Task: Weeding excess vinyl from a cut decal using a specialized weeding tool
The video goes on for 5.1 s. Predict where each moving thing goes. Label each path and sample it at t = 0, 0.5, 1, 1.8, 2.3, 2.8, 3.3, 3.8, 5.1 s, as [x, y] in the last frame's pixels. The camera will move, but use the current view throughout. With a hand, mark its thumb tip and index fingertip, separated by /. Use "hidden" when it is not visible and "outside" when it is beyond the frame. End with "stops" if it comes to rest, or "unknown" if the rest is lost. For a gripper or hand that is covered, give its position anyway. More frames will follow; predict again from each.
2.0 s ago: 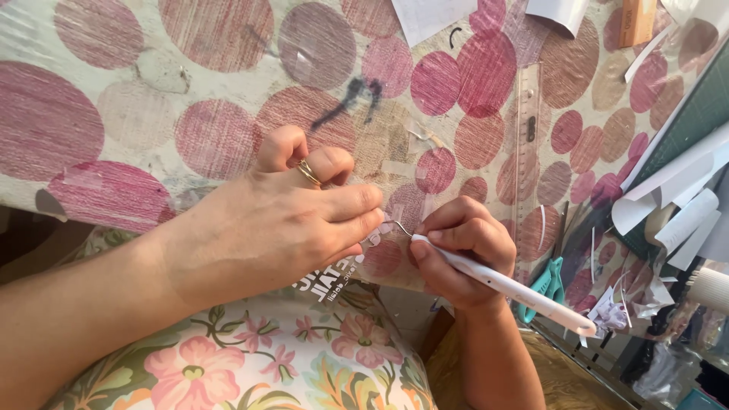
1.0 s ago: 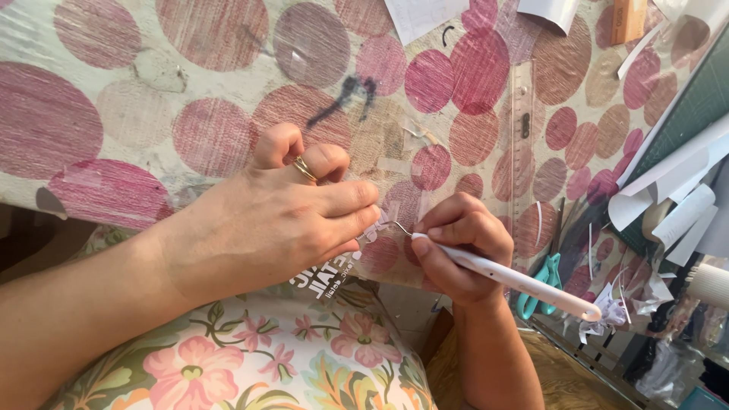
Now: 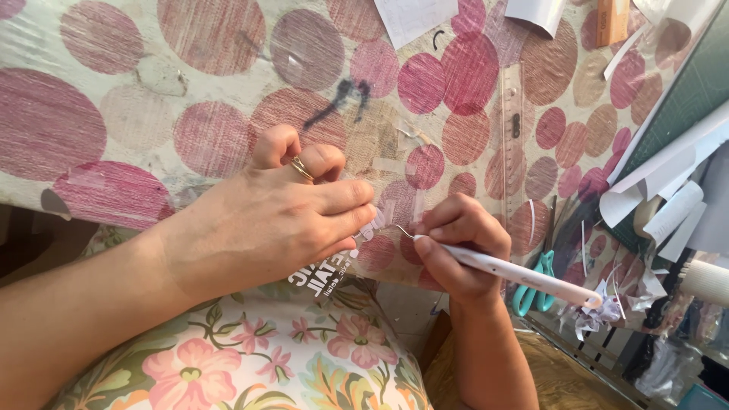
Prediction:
white weeding hook tool: [499, 268] [511, 271] outside [497, 266] [497, 260] [494, 259] [492, 265] [490, 266] [495, 261]
left hand: [356, 226]/[346, 223] [355, 241]/[355, 223] [346, 251]/[345, 229] [355, 232]/[372, 207] [350, 225]/[372, 214] [358, 224]/[365, 212] stops
right hand: [419, 240]/[439, 244] [420, 251]/[441, 258] [629, 408]/[612, 399] [420, 229]/[442, 236] stops

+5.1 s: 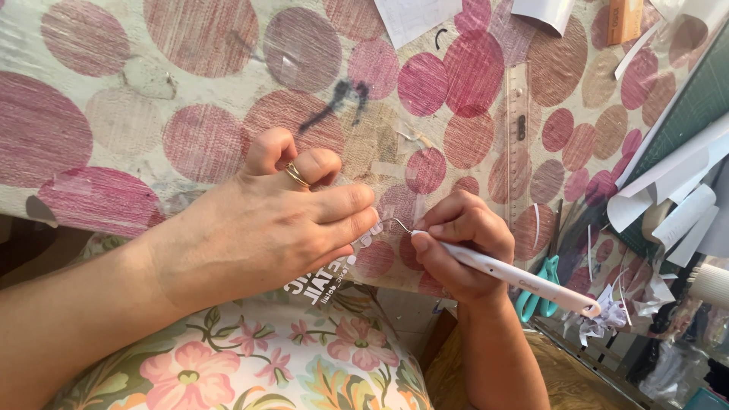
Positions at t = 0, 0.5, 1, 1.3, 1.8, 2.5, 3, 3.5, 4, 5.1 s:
white weeding hook tool: [497, 269] [497, 265] [505, 254] [493, 282] [439, 327] [428, 331] [502, 296] [461, 311] [450, 316] [440, 321]
right hand: [415, 236]/[440, 242] [415, 238]/[439, 241] [427, 233]/[452, 238] [417, 245]/[443, 247] [391, 270]/[406, 277] [387, 264]/[401, 277] [446, 252]/[462, 256] [405, 264]/[430, 274] [400, 263]/[424, 274] [395, 267]/[421, 277]

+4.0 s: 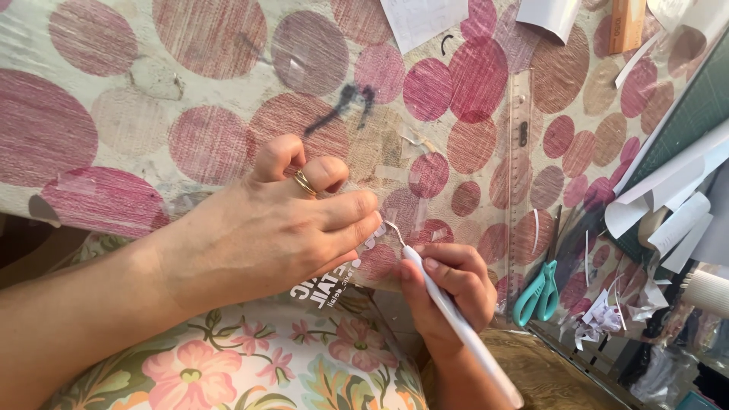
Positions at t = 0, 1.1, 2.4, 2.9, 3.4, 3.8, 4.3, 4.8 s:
white weeding hook tool: [453, 317] [443, 322] hidden [407, 313] [388, 311] [380, 309] [379, 308] [401, 313]
white vinyl decal on clear backing: [344, 257] [343, 259] [345, 253] [345, 253] [341, 248] [337, 240] [337, 239] [332, 236]
left hand: [362, 238]/[356, 221] [362, 241]/[357, 221] [356, 248]/[369, 206] [361, 243]/[371, 207] [342, 230]/[367, 197] [328, 215]/[364, 187] [322, 212]/[354, 194] [285, 255]/[296, 235]
right hand: [404, 263]/[428, 275] [399, 267]/[424, 278] outside [386, 272]/[390, 266] [366, 277]/[371, 263] [360, 271]/[363, 261] [359, 275]/[364, 264] [373, 272]/[372, 261]

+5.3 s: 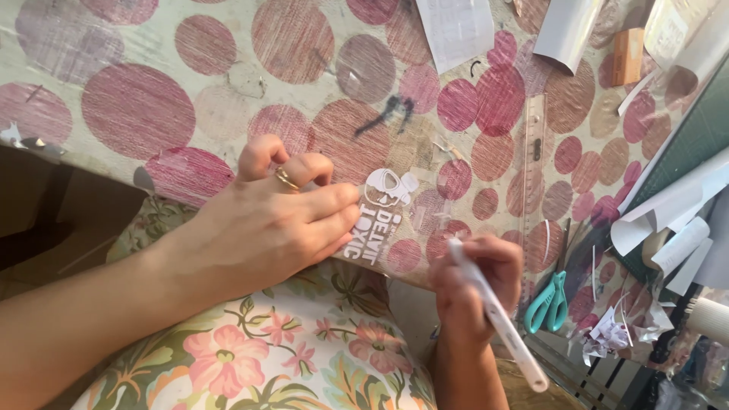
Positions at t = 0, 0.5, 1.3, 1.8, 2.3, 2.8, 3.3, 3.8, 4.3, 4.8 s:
white weeding hook tool: [493, 307] [472, 259] [474, 264] [468, 269] [467, 266] [468, 267] [470, 261] [470, 267] [475, 259] [472, 261]
right hand: [446, 270]/[468, 256] [398, 239]/[418, 237] [402, 243]/[420, 245] [401, 242]/[420, 246] [400, 244]/[419, 246] [402, 243]/[419, 246] [401, 238]/[422, 241] [401, 238]/[423, 242] stops

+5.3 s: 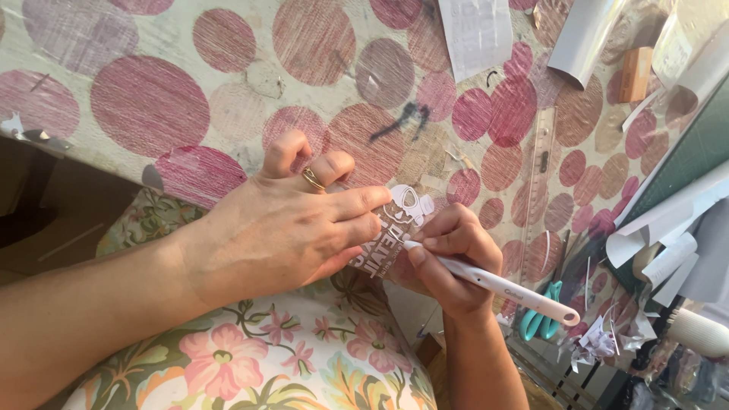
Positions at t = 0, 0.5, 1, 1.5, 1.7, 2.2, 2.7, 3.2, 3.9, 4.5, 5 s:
white weeding hook tool: [482, 278] [437, 331] [391, 312] [473, 370] [487, 394] [471, 408] [492, 406] [484, 389] outside outside outside
white vinyl decal on clear backing: [388, 230] [388, 232] [386, 232] [391, 237] [389, 237] [391, 240] [404, 227] [400, 221] stops
left hand: [363, 249]/[366, 227] [362, 249]/[362, 229] [363, 245]/[365, 228] [361, 244]/[358, 226] [362, 257]/[356, 232] [358, 222]/[356, 232] [365, 239]/[385, 209] [373, 239]/[377, 214] [409, 297]/[433, 284] [496, 380]/[485, 368] [474, 368]/[462, 364]
right hand: [414, 247]/[435, 253] [391, 254]/[401, 246] [383, 245]/[384, 234] [446, 325]/[453, 329] [459, 348]/[462, 356] [452, 359]/[466, 358] [483, 345]/[496, 365] [496, 340]/[501, 361] [506, 347]/[518, 371] [481, 379]/[487, 401] [493, 388]/[500, 381]

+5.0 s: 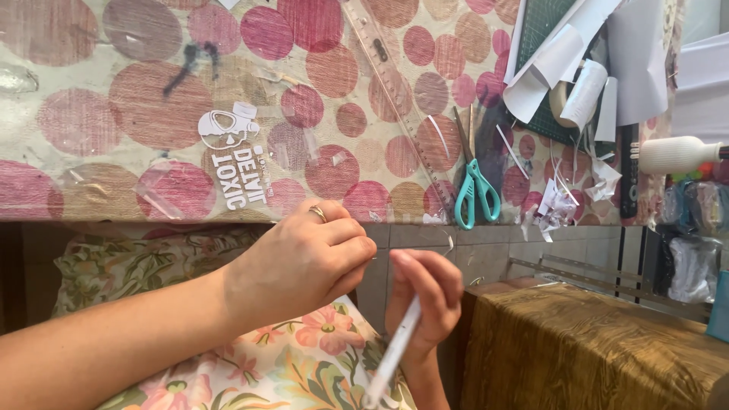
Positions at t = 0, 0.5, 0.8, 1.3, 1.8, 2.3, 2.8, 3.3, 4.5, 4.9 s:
white weeding hook tool: [398, 341] [428, 311] [460, 278] [476, 312] [429, 244] [349, 212] [341, 218] [341, 221] [340, 215] [342, 214]
left hand: [370, 258]/[359, 259] [360, 269]/[358, 251] [300, 282]/[310, 255] [229, 253]/[229, 232] [200, 196]/[190, 184] [242, 198]/[241, 170] [242, 193]/[239, 168] stops
right hand: [400, 268]/[402, 258] [425, 249]/[421, 259] [436, 231]/[434, 237] [473, 258]/[465, 263] [376, 227]/[391, 217] [279, 195]/[305, 195] [275, 201]/[305, 199] [279, 202]/[306, 201] stops

